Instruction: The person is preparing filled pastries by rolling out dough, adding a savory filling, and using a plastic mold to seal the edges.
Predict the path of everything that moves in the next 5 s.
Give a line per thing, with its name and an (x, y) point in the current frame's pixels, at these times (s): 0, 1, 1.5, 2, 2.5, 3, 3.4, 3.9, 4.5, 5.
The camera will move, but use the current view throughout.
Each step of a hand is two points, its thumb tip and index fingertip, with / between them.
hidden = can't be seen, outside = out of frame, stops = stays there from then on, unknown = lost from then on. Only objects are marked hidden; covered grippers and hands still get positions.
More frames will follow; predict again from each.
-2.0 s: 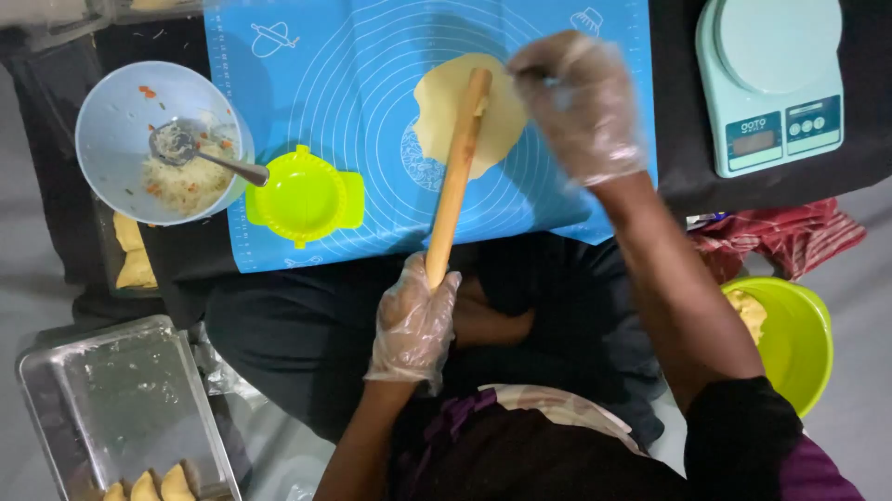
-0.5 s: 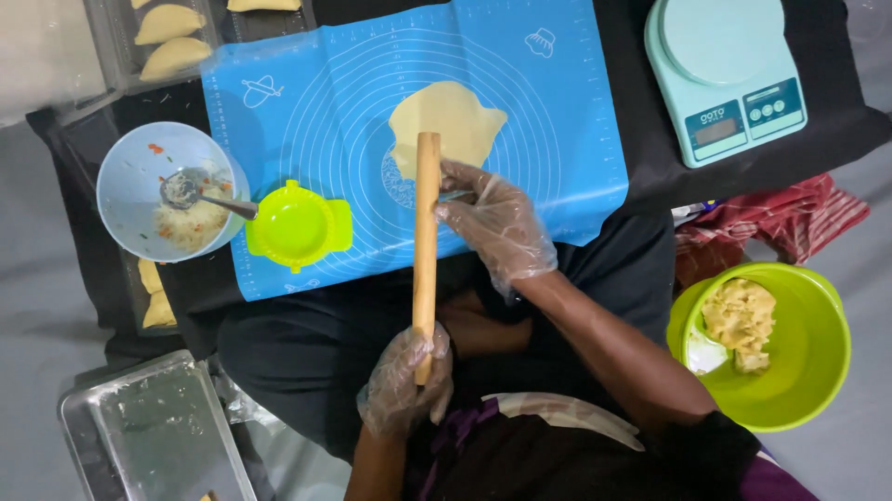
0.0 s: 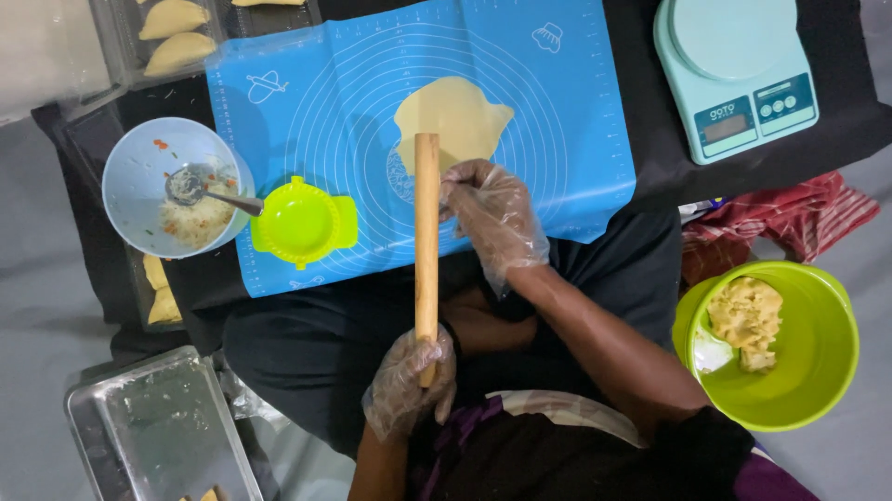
wooden rolling pin: (426, 260) (427, 264) (396, 274) (396, 267) (400, 266) (436, 219) (447, 206) (469, 200) (457, 200) (450, 194)
left hand: (426, 345)/(444, 349) (429, 353)/(439, 367) (404, 357)/(414, 369) (408, 353)/(412, 364) (413, 348)/(417, 360) (456, 296)/(458, 311) (471, 290)/(472, 303) (480, 300)/(471, 297) (474, 287)/(465, 289) (464, 288)/(449, 277)
right hand: (443, 190)/(447, 186) (440, 195)/(444, 186) (452, 167)/(446, 161) (450, 132)/(459, 134) (462, 115)/(455, 97) (371, 99)/(367, 27) (351, 133)/(362, 38) (429, 98)/(468, 15) (386, 129)/(404, 40) (403, 92)/(434, 8)

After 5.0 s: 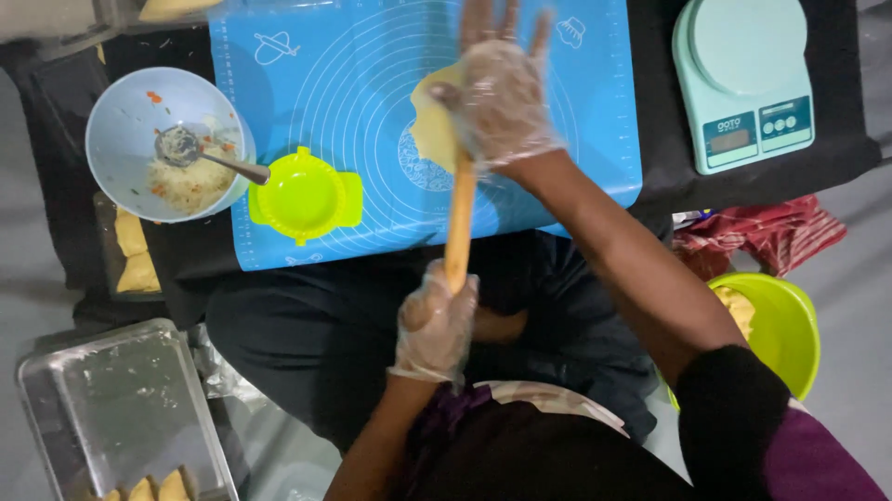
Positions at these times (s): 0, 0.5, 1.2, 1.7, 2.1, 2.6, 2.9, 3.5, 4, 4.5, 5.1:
wooden rolling pin: (464, 188) (471, 192) (439, 177) (479, 186) (424, 162) (502, 180) (458, 170) (440, 169) (463, 157) (470, 156) (507, 173)
blue silicone baking mat: (426, 117) (426, 117) (426, 117) (426, 117) (426, 117) (426, 117) (426, 117) (415, 138) (436, 127) (448, 127) (448, 127)
left hand: (470, 285)/(455, 273) (481, 276)/(471, 278) (438, 262)/(413, 255) (467, 276)/(449, 262) (431, 251)/(407, 250) (509, 272)/(489, 259) (471, 255)/(457, 251) (458, 256)/(445, 262) (478, 252)/(466, 268) (483, 247)/(471, 243) (513, 257)/(497, 260)
right hand: (424, 78)/outside (445, 91)/(453, 28) (424, 77)/(412, 4) (504, 109)/(522, 48) (343, 121)/(368, 28) (508, 152)/(530, 76) (410, 122)/(435, 29) (577, 45)/(587, 1) (596, 26)/outside (511, 36)/(512, 28) (441, 127)/(483, 32)

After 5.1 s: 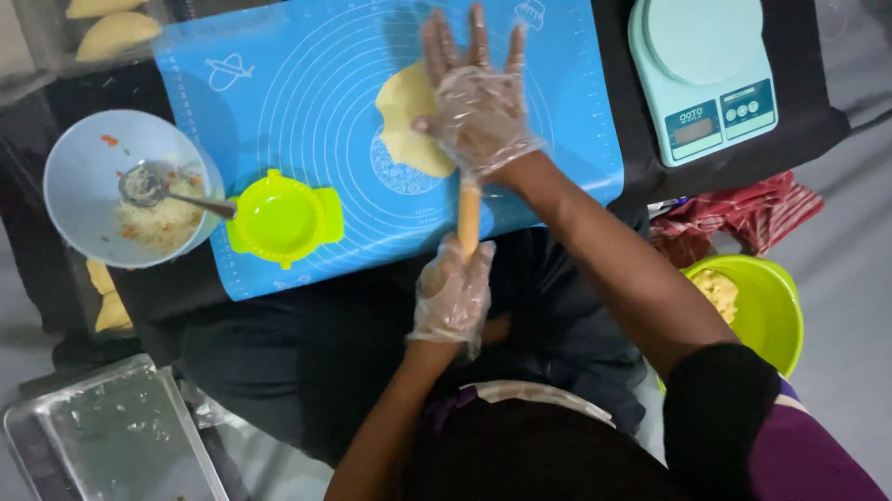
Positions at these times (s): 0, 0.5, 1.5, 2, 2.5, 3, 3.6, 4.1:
wooden rolling pin: (470, 164) (411, 165) (418, 164) (481, 162) (453, 152) (532, 163) (422, 185) (456, 177)
left hand: (485, 248)/(471, 253) (435, 256)/(412, 255) (445, 254)/(421, 251) (512, 253)/(492, 250) (475, 240)/(451, 233) (541, 255)/(528, 248) (453, 264)/(458, 262) (480, 266)/(488, 261)
right hand: (396, 125)/(428, 23) (303, 130)/(331, 16) (319, 139)/(351, 23) (456, 129)/(482, 48) (359, 114)/(393, 0) (493, 78)/(545, 3) (312, 162)/(311, 52) (399, 144)/(424, 47)

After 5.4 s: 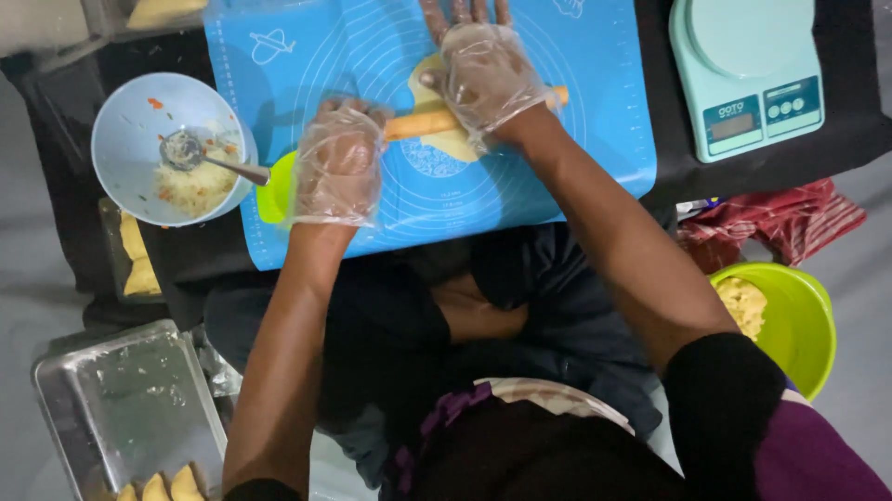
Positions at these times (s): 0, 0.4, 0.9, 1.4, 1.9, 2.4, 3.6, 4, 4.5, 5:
wooden rolling pin: (449, 118) (447, 145) (445, 116) (429, 149) (441, 113) (437, 142) (420, 98) (429, 135) (479, 106) (447, 175)
left hand: (377, 144)/(384, 125) (377, 163)/(386, 143) (368, 127)/(381, 102) (361, 149)/(378, 123) (373, 130)/(386, 109) (362, 134)/(382, 117) (394, 141)/(388, 116) (398, 154)/(393, 126) (444, 214)/(425, 181) (458, 230)/(466, 227)
right hand: (419, 67)/outside (430, 136)/(452, 43) (447, 59)/outside (449, 145)/(486, 61) (459, 48)/(483, 0) (472, 93)/(512, 9) (441, 12)/(498, 21) (452, 107)/(485, 30) (516, 81)/outside (392, 142)/(425, 46)

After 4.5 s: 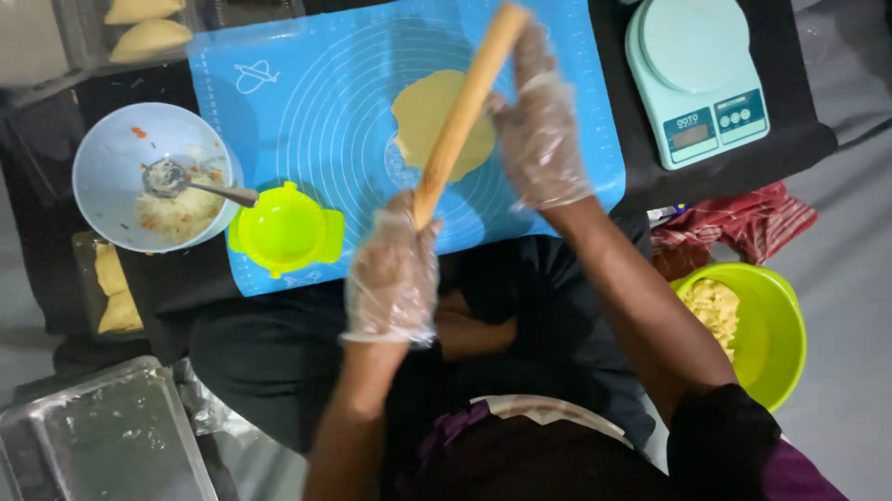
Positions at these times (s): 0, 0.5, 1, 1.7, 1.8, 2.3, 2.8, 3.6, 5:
wooden rolling pin: (463, 122) (432, 189) (403, 215) (580, 49) (575, 48) (590, 84) stops
flat dough sheet: (443, 124) (443, 124) (443, 124) (443, 124) (443, 124) (443, 124) (441, 123) (444, 127) (445, 148)
green plastic pastry mold: (284, 230) (284, 230) (284, 230) (268, 226) (272, 225) (380, 214) (390, 206) stops
left hand: (432, 226)/(413, 195) (446, 242)/(453, 239) (433, 257)/(441, 256) (319, 250)/(271, 233) (326, 247)/(289, 233) (364, 183)/(351, 167) (390, 91)/(396, 86) (415, 91)/(420, 74) (388, 148)/(397, 140)
right hand: (496, 100)/(520, 18) (379, 160)/(409, 69) (322, 210)/(318, 98) (585, 74)/(596, 16) (581, 65)/(593, 8) (480, 79)/(472, 53) (448, 68)/(451, 70) (448, 70)/(451, 71) (481, 128)/(472, 118)

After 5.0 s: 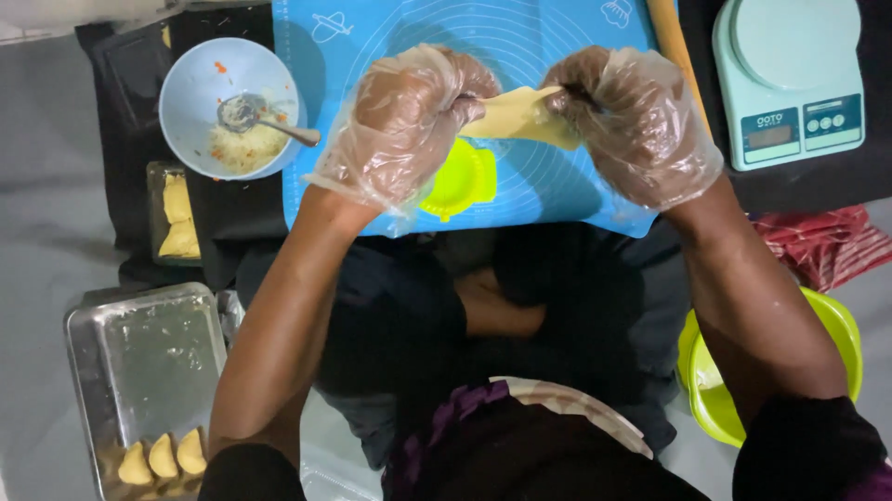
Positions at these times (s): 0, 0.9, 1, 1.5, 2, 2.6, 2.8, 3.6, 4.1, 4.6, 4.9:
flat dough sheet: (520, 117) (442, 184) (442, 180) (447, 184) (446, 181) (450, 185) (449, 182) (449, 174) (444, 170) (434, 171) (431, 170)
left hand: (465, 111)/(476, 103) (408, 156)/(413, 153) (404, 155)/(409, 140) (429, 149)/(429, 145) (407, 156)/(408, 128) (421, 152)/(426, 146) (421, 150)/(425, 142) (401, 148)/(388, 118) (426, 217)/(403, 153) (390, 251)/(392, 228) (410, 248)/(428, 231)
right hand: (558, 101)/(551, 90) (466, 142)/(463, 140) (465, 136)/(463, 134) (471, 142)/(470, 136) (488, 139)/(481, 128) (471, 143)/(475, 142) (477, 141)/(474, 140) (489, 139)/(500, 106) (448, 242)/(484, 140) (435, 256)/(434, 169) (435, 256)/(427, 179)

